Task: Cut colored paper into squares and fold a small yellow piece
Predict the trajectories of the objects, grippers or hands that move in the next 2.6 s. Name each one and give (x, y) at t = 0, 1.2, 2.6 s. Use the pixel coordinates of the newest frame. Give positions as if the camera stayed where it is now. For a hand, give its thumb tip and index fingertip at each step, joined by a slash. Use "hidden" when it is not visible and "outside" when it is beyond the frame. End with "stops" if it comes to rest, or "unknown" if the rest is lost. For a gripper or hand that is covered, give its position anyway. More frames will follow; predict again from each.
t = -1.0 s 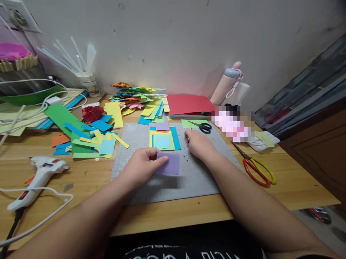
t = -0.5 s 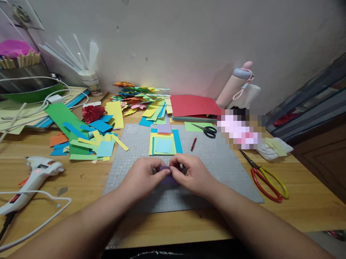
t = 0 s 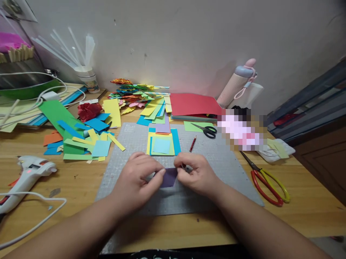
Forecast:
purple paper sheet: (169, 177) (174, 183) (166, 165)
left hand: (163, 170)/(164, 179) (153, 175)/(152, 180) (163, 161)/(158, 165)
right hand: (181, 170)/(181, 175) (178, 168)/(184, 174) (171, 163)/(166, 159)

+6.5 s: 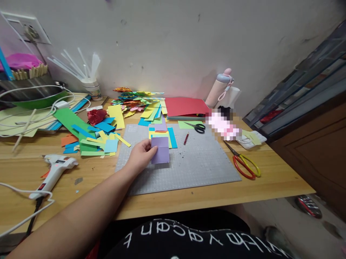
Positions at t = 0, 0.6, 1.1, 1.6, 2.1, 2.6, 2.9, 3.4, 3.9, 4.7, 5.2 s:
purple paper sheet: (160, 150) (161, 151) (161, 152) (164, 153) (163, 150) (162, 152) (163, 154) (164, 156) (165, 161) (162, 150) (164, 155)
left hand: (159, 147)/(158, 147) (161, 148)/(160, 147) (161, 148)/(160, 149) (163, 150)/(163, 150) (160, 145)/(158, 146) (162, 146)/(160, 147) (164, 150)/(161, 151) (164, 149)/(161, 153) (165, 155)/(163, 160) (157, 143)/(153, 148) (160, 148)/(157, 151)

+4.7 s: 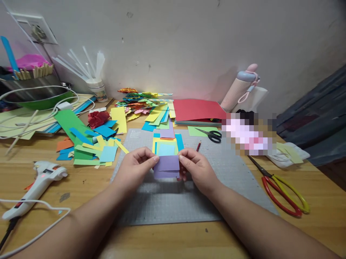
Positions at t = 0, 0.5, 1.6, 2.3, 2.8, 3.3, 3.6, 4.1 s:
purple paper sheet: (167, 166) (168, 173) (171, 176) (156, 164) (170, 164) (170, 173) (169, 189) (170, 190)
left hand: (161, 157)/(155, 163) (164, 164)/(160, 167) (167, 166)/(167, 162) (153, 152)/(147, 142) (169, 166)/(169, 158) (159, 163)/(160, 151) (153, 198)/(159, 182) (153, 198)/(161, 179)
right hand: (180, 155)/(179, 161) (173, 164)/(177, 170) (176, 165)/(180, 170) (180, 164)/(180, 166) (172, 168)/(170, 171) (171, 166)/(171, 165) (169, 180)/(163, 175) (177, 174)/(172, 172)

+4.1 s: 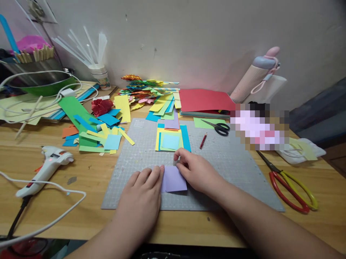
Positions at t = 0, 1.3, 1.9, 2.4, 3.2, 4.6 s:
purple paper sheet: (173, 179) (163, 165) (164, 166) (182, 148) (172, 166) (167, 165)
left hand: (156, 186)/(164, 168) (151, 164)/(146, 189) (150, 164)/(147, 191) unknown
right hand: (180, 164)/(176, 163) (180, 156)/(186, 173) (181, 158)/(188, 177) (192, 143)/(195, 161) (177, 156)/(178, 160) (174, 175)/(174, 176)

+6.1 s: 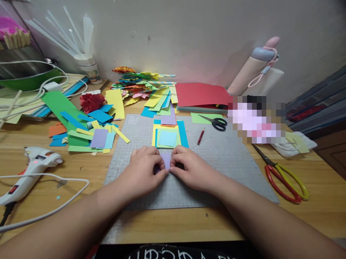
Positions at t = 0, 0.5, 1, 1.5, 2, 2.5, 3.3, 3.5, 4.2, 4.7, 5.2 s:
left hand: (166, 168)/(162, 172) (167, 166)/(163, 171) (166, 166)/(163, 171) (166, 167)/(163, 171) (166, 167)/(163, 171) (162, 168)/(158, 173) (158, 168)/(154, 173) (156, 167)/(153, 173) (153, 166)/(151, 167) stops
right hand: (171, 168)/(175, 172) (172, 166)/(175, 171) (178, 163)/(182, 172) (178, 176)/(183, 182) (183, 170)/(191, 177) (177, 175)/(183, 182) (166, 201)/(159, 188) (168, 200)/(159, 190) (167, 201)/(161, 195) (167, 200)/(160, 194) (167, 198)/(160, 192)

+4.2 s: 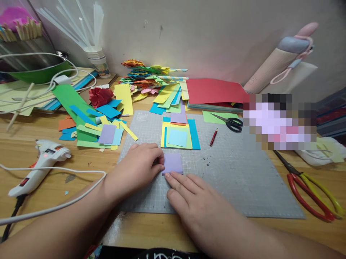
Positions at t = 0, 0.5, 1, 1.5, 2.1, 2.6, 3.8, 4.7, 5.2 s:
purple paper sheet: (173, 163) (173, 163) (173, 163) (173, 164) (174, 164) (174, 164) (180, 170) (190, 190) (176, 170)
left hand: (162, 166)/(160, 167) (161, 165)/(160, 167) (160, 164)/(160, 167) (167, 167)/(161, 168) (167, 169)/(159, 167) (168, 169)/(160, 167) (176, 166)/(173, 170) (163, 172)/(160, 174) (177, 161)/(170, 165)
right hand: (177, 205)/(170, 198) (178, 205)/(170, 197) (177, 202)/(169, 194) (186, 208)/(175, 206) (189, 206)/(175, 198) (195, 202)/(177, 179) (190, 164)/(189, 169) (194, 172)/(204, 181) (183, 168)/(186, 170)

